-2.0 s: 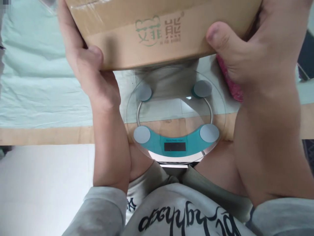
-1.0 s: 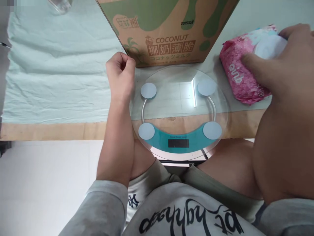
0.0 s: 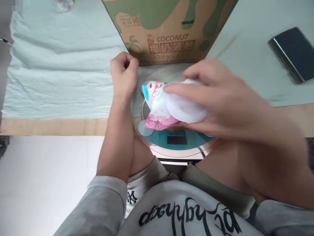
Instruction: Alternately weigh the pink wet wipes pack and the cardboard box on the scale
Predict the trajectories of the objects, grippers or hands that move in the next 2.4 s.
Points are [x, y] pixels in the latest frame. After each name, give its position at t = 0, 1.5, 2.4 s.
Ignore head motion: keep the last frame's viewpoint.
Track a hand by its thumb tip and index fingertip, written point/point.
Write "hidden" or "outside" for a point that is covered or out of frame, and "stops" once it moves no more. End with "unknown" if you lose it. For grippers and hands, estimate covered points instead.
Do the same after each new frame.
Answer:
left hand: [133, 63]/[133, 67] [145, 73]/[137, 80] [143, 75]/[134, 79]
right hand: [176, 114]/[157, 91] [184, 69]/[213, 91] [251, 53]/[253, 63]

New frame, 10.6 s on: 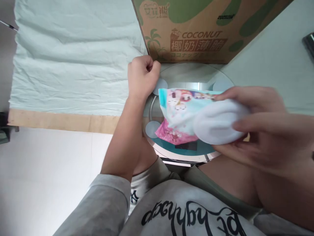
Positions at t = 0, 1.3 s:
pink wet wipes pack: [201, 117] [195, 109]
left hand: [154, 64]/[149, 74] [156, 71]/[147, 76]
right hand: [206, 128]/[212, 118] [251, 58]/[248, 86]

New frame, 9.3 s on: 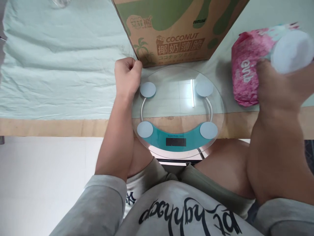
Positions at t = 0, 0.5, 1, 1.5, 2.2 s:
pink wet wipes pack: hidden [178, 117] [180, 110] stops
left hand: [142, 60]/[133, 74] [140, 66]/[135, 75] [143, 70]/[135, 77] [151, 75]/[140, 81] [150, 76]/[143, 82]

